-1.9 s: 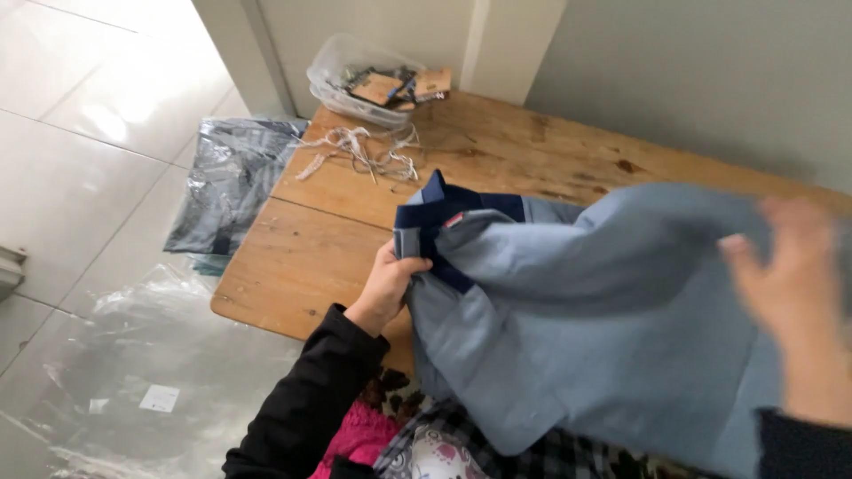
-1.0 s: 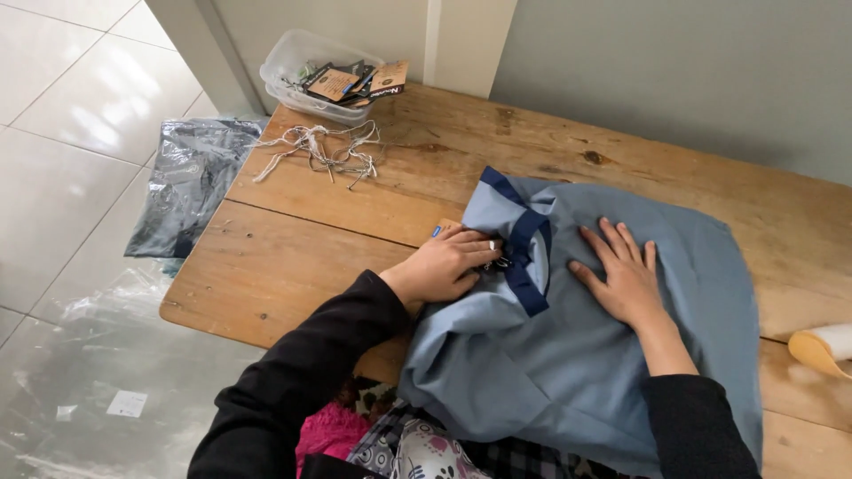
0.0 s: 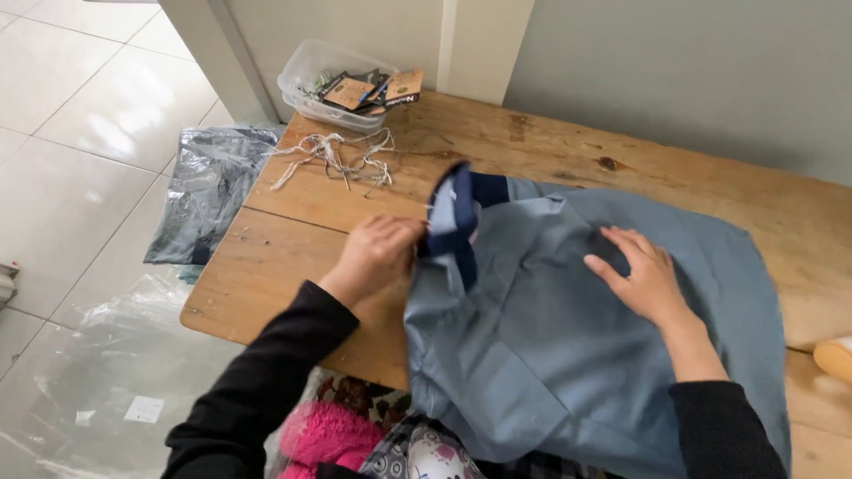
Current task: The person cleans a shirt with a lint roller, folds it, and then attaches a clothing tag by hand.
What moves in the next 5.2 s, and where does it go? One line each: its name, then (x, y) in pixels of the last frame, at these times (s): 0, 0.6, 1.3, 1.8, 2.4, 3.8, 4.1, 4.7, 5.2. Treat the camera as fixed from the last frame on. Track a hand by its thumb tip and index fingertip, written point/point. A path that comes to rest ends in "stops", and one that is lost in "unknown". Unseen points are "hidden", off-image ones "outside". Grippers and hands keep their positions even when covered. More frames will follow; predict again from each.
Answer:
blue-gray shirt with navy collar and yoke: (599, 326) (596, 310) (590, 302) (586, 295) (600, 304) (557, 247) (596, 266) (622, 315) (622, 311)
brown and black cardboard clothing tag: hidden (428, 244) (424, 266) (420, 262) (417, 252) (352, 211) (352, 211) (403, 289) (365, 368)
white tag string: (430, 213) (447, 248) (444, 258) (444, 250) (484, 238) (349, 118) hidden hidden hidden
left hand: (417, 236)/(428, 233) (423, 262)/(425, 253) (419, 292)/(420, 268) (414, 284)/(421, 248) (417, 279)/(423, 233) (452, 290)/(451, 221) (448, 274)/(442, 218) (418, 349)/(398, 281) (344, 370)/(362, 356)
right hand: (590, 262)/(602, 231) (474, 266)/(478, 255) (453, 244)/(453, 239) (455, 241)/(455, 238) (498, 241)/(500, 236) (355, 107)/(356, 105) (441, 183)/(437, 148) (661, 341)/(671, 305) (662, 342)/(670, 305)

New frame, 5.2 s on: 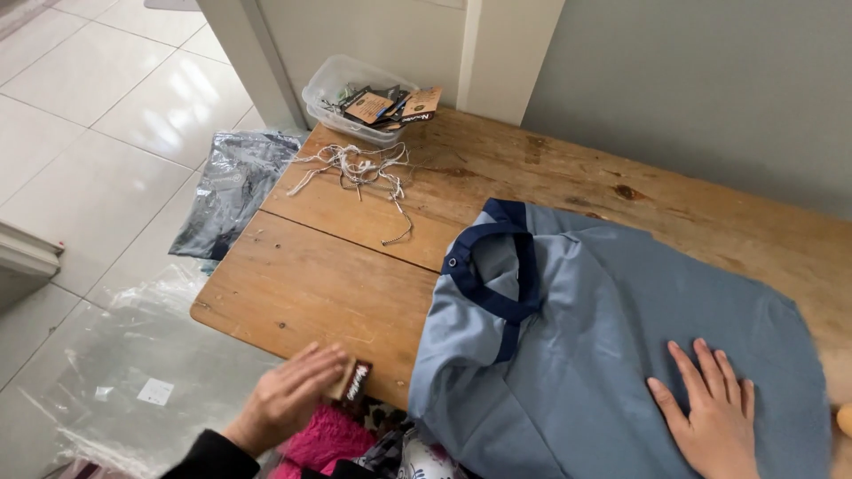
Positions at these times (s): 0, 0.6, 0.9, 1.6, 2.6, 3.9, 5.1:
blue-gray shirt with navy collar and yoke: (619, 346) (618, 348) (617, 358) (597, 360) (596, 344) (619, 312) (565, 329)
lint roller with yellow handle: (844, 420) (844, 420) (844, 420) (844, 420) (844, 420) (844, 420) (842, 381)
brown and black cardboard clothing tag: (346, 381) (362, 91) (359, 98) stops
left hand: (326, 380)/(343, 368) (397, 162)/(391, 106) (385, 217)/(379, 183) (365, 295)/(377, 286) (508, 233)/(510, 191) (393, 364)/(413, 316) outside
right hand: (658, 384)/(671, 345) (656, 382)/(671, 347) (653, 381)/(667, 343) (656, 354)/(674, 319) (664, 379)/(692, 336) (724, 413)/(744, 371) (811, 443)/(839, 409)

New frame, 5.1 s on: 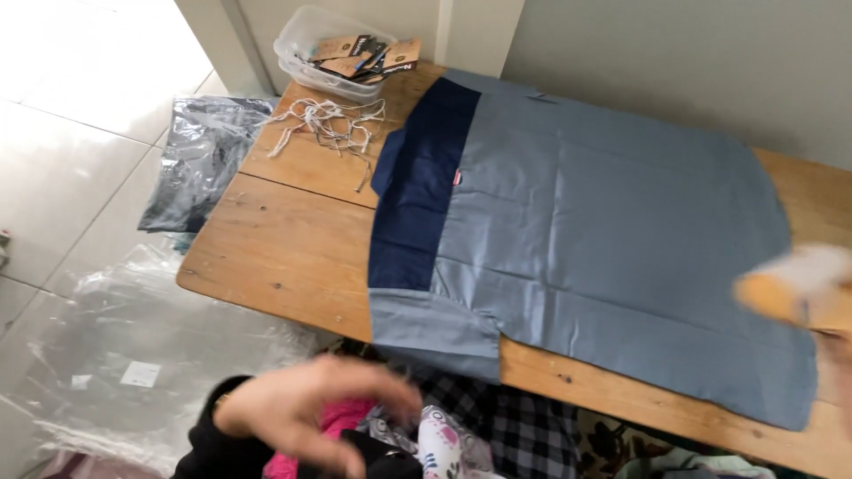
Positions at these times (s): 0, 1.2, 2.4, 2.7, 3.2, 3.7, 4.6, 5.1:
blue-gray shirt with navy collar and yoke: (586, 239) (539, 200) (604, 225) (586, 223) (599, 230) (608, 232) (589, 245) (586, 223)
lint roller with yellow handle: (805, 290) (396, 157) (586, 228) (823, 382) (603, 321) (689, 329) (720, 429) (508, 328)
left hand: (356, 475)/(414, 405) (383, 189)/(336, 122) (571, 250)/(550, 184) (578, 263)/(565, 207) (547, 222)/(557, 178) (598, 317)/(611, 237) (442, 278)/(457, 243) (456, 195)/(460, 162)
right hand: (777, 349)/(800, 318) (413, 171)/(415, 147) (607, 252)/(614, 227) (845, 432)/outside (631, 349)/(635, 324) (717, 375)/(739, 348) (746, 478)/(762, 458) (535, 359)/(541, 320)

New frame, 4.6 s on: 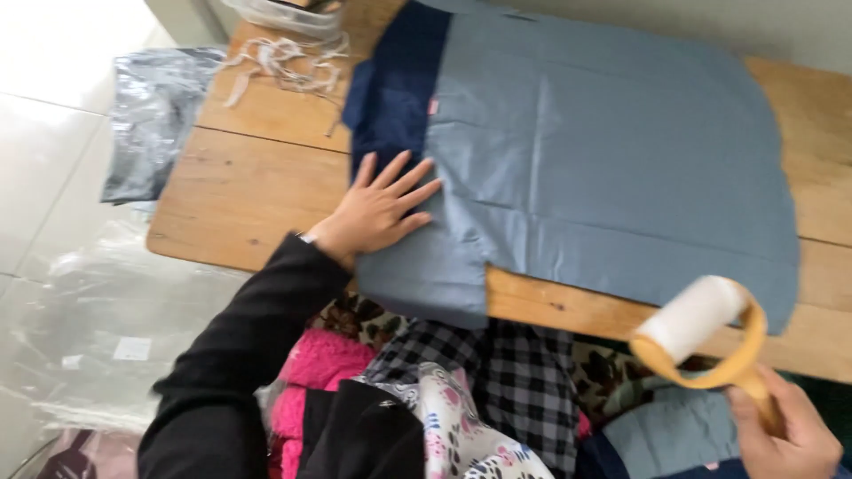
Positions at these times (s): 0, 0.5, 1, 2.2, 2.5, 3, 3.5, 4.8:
blue-gray shirt with navy collar and yoke: (579, 166) (574, 140) (565, 142) (598, 181) (590, 189) (568, 162) (549, 95) (584, 166)
lint roller with yellow handle: (712, 343) (496, 261) (427, 230) (713, 247) (709, 250) (613, 178) (386, 54) (809, 138)
left hand: (428, 220)/(440, 182) (435, 127)/(437, 89) (297, 125)/(294, 66) (426, 286)/(415, 224) (421, 171)/(400, 120) (397, 73)/(362, 16) (406, 104)/(348, 32) (412, 123)/(401, 76)
right hand: (738, 384)/(753, 365) (528, 290)/(532, 250) (464, 250)/(459, 223) (737, 282)/(754, 263) (734, 285)/(755, 267) (645, 214)/(650, 186) (408, 67)/(410, 49) (817, 160)/(825, 175)

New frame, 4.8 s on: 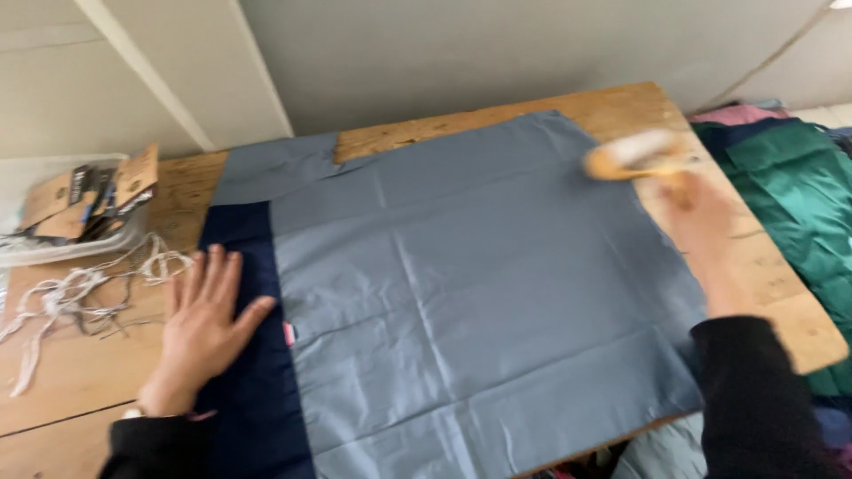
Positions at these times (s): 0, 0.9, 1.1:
lint roller with yellow handle: (642, 162) (556, 332) (617, 359)
left hand: (268, 303)/(236, 255) (419, 354)/(390, 282) (417, 357)/(388, 284)
right hand: (658, 181)/(670, 190) (582, 359)/(589, 340) (659, 393)/(664, 372)

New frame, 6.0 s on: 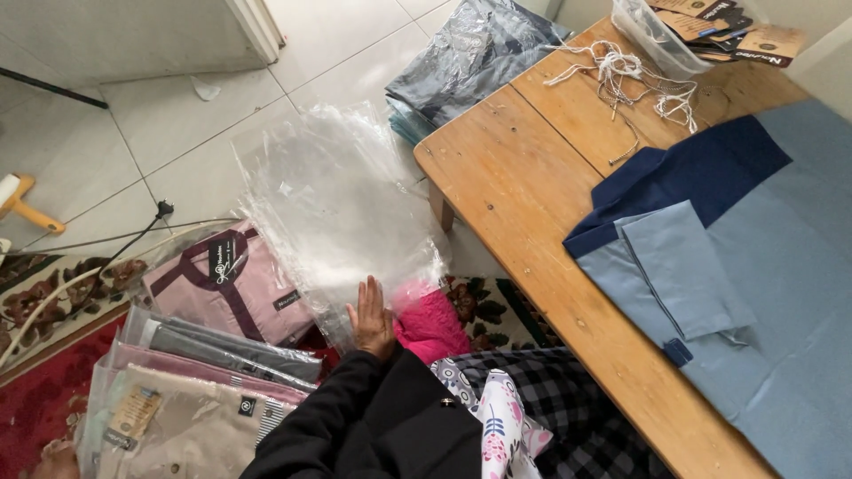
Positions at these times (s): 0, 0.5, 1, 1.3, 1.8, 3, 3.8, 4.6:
blue-gray shirt with navy collar and yoke: (785, 279) (785, 279) outside outside (808, 361) (824, 378) (820, 399) (829, 397)
left hand: (388, 308)/(379, 281) (395, 303)/(384, 276) (629, 372)/(648, 329) (659, 344)/(678, 306) (688, 255)/(708, 228) (588, 330)/(631, 280) (661, 336)/(642, 326) (661, 253)/(689, 228)

